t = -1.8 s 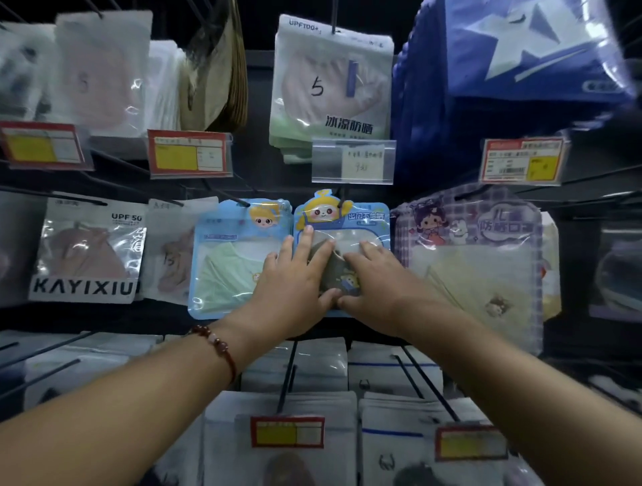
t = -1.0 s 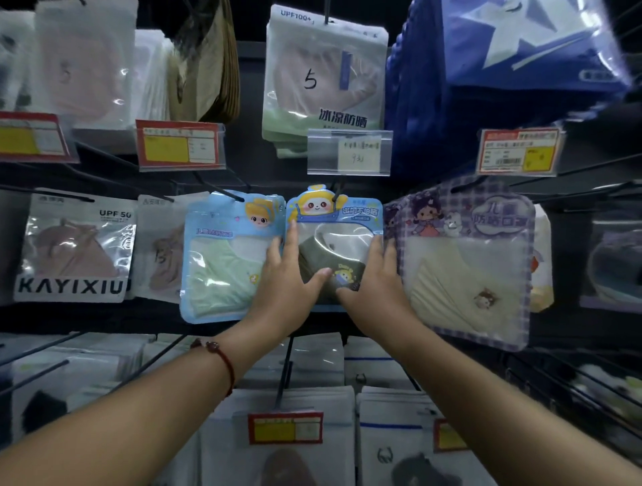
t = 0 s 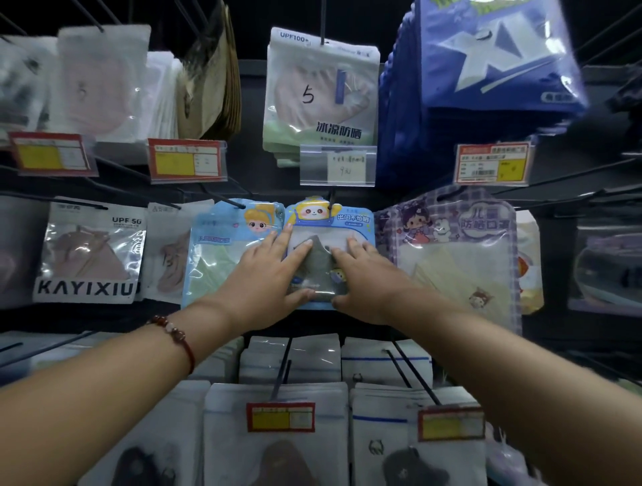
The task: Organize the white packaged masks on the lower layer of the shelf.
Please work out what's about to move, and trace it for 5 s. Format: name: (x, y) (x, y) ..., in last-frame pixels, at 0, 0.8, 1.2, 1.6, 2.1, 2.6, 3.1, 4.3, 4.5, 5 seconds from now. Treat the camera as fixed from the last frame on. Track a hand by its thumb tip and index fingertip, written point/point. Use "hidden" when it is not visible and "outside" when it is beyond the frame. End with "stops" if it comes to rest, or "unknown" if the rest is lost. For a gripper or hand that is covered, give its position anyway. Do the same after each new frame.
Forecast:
purple plaid mask packs: (455, 265) (455, 265) (455, 265) (455, 265) (454, 264) (443, 263) (420, 261) stops
left hand: (316, 289)/(310, 233) (274, 356)/(276, 285) (390, 351)/(381, 275) (456, 321)/(440, 253) (436, 307)/(427, 248) (444, 283)/(435, 225) (419, 283)/(406, 237) (374, 299)/(363, 255) (361, 294)/(356, 255) (357, 304)/(353, 258)
right hand: (329, 297)/(331, 240) (332, 349)/(342, 274) (437, 358)/(435, 278) (482, 348)/(463, 272) (478, 323)/(461, 264) (459, 299)/(450, 234) (428, 291)/(431, 239) (407, 299)/(404, 253) (394, 310)/(389, 279) (400, 319)/(393, 273)

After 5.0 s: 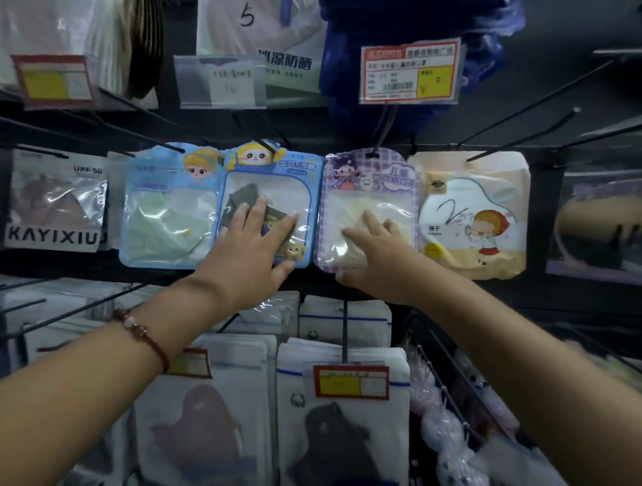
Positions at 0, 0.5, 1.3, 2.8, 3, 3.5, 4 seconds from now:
blue cartoon packs with dark green masks: (269, 208) (268, 241) stops
purple plaid mask packs: (368, 212) (367, 248) stops
white packs with gray masks: (343, 426) (343, 426) (339, 406) (333, 372) stops
white packs with pink masks: (203, 416) (203, 416) (203, 416) (203, 416) (203, 416) (204, 404) (202, 401)
left hand: (293, 257)/(293, 207) (316, 484)/(310, 416) outside/(329, 422) (298, 464)/(317, 435) (244, 485)/(263, 459) outside/(188, 435) outside/(183, 426)
right hand: (334, 274)/(338, 225) (392, 481)/(392, 383) outside/(354, 425) (321, 445)/(347, 395) (304, 469)/(339, 412) outside/(256, 422) outside/(210, 438)

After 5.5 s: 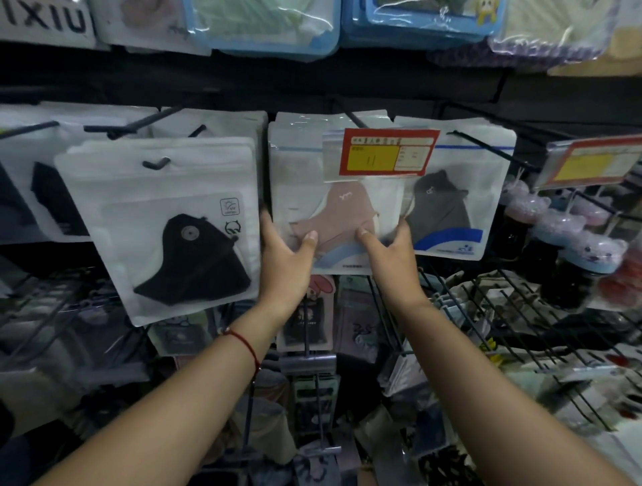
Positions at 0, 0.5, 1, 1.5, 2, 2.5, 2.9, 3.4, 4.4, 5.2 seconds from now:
white packs with black valve masks: (171, 233) (171, 233) (171, 233) (171, 233) (171, 233) (171, 233) (171, 233) (197, 226) (221, 196) (225, 195)
left hand: (314, 233)/(268, 204) (342, 265)/(333, 203) (332, 254)/(334, 196) (345, 282)/(332, 226) (366, 331)/(337, 276) (379, 333)/(346, 284) (266, 347)/(249, 289) (162, 314)/(159, 251) (200, 232)/(186, 179) (189, 241)/(156, 207)
right hand: (359, 229)/(385, 212) (347, 265)/(363, 208) (353, 245)/(363, 194) (368, 273)/(376, 217) (398, 312)/(404, 255) (410, 331)/(407, 278) (281, 347)/(297, 279) (176, 312)/(203, 238) (221, 217)/(241, 165) (247, 232)/(285, 191)

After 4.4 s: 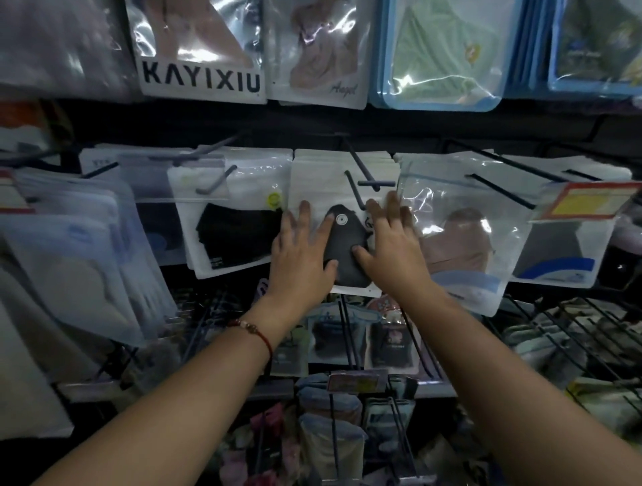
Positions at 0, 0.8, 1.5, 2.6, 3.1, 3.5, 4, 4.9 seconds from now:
black mask packs with yellow sticker: (231, 218) (231, 218) (231, 218) (231, 218) (236, 212) stops
left hand: (336, 259)/(327, 212) (330, 268)/(297, 236) (342, 266)/(339, 213) (317, 315)/(308, 269) (274, 288)/(262, 237) (266, 271)/(258, 222) (263, 280)/(259, 233) (179, 375)/(175, 314)
right hand: (355, 246)/(374, 199) (382, 260)/(419, 223) (371, 245)/(380, 193) (342, 309)/(350, 250) (298, 300)/(301, 244) (314, 280)/(321, 233) (313, 283)/(321, 239) (185, 363)/(220, 297)

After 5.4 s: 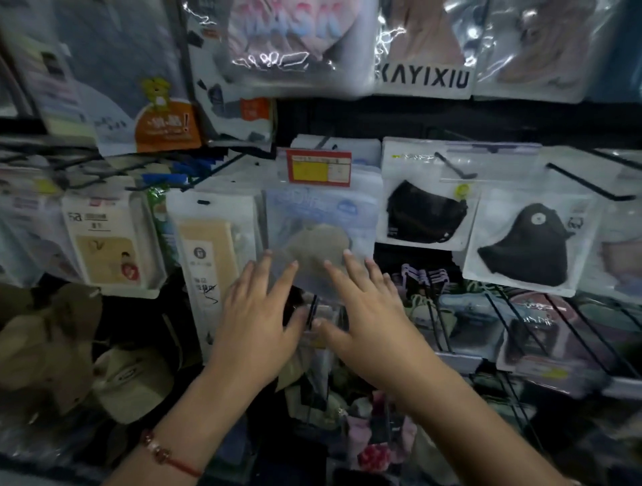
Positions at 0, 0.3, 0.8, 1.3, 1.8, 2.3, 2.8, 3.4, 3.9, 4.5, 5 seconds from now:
pale blue packs with white masks: (321, 238) (321, 232) (326, 213) (335, 197) (335, 200) (334, 201) (337, 199) (339, 198) (334, 200) (322, 201) (322, 201)
left hand: (307, 305)/(293, 257) (305, 296)/(303, 246) (316, 266)/(314, 217) (316, 245)/(321, 201) (319, 236)/(299, 199) (325, 265)/(311, 219) (314, 240)/(321, 195) (311, 257)/(327, 213) (333, 262)/(344, 219) (446, 269)/(473, 232) (439, 277)/(459, 237)
right hand: (315, 312)/(327, 251) (312, 298)/(330, 245) (330, 264)/(348, 211) (343, 241)/(350, 193) (339, 231)/(370, 198) (346, 254)/(358, 209) (345, 239)/(347, 190) (355, 260)/(344, 211) (359, 273)/(363, 226) (512, 284)/(544, 243) (536, 274)/(552, 239)

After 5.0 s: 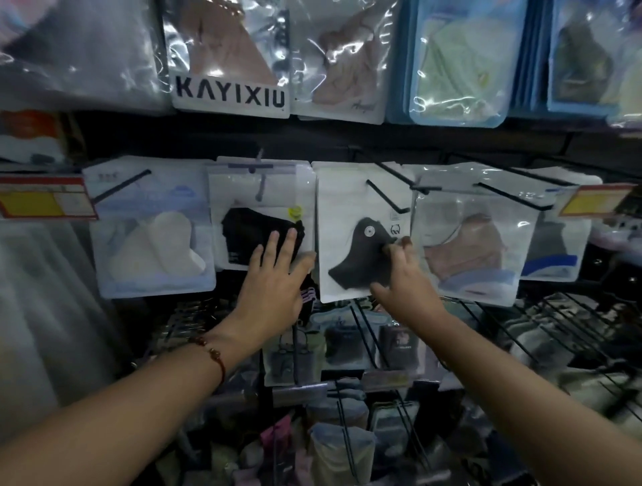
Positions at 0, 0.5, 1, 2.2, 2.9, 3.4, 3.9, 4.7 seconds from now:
white packs with pink masks: (471, 238) (471, 238) (462, 237) (442, 237) stops
left hand: (290, 301)/(304, 256) (315, 318)/(328, 272) (380, 313)/(391, 263) (451, 287)/(454, 245) (466, 295)/(443, 252) (460, 288)/(432, 258) (465, 285)/(447, 245) (456, 262)/(440, 236)
right hand: (374, 284)/(384, 249) (388, 295)/(394, 250) (432, 314)/(444, 265) (494, 271)/(505, 231) (495, 284)/(520, 242) (505, 275)/(531, 238) (509, 277)/(538, 237) (511, 268)/(538, 226)

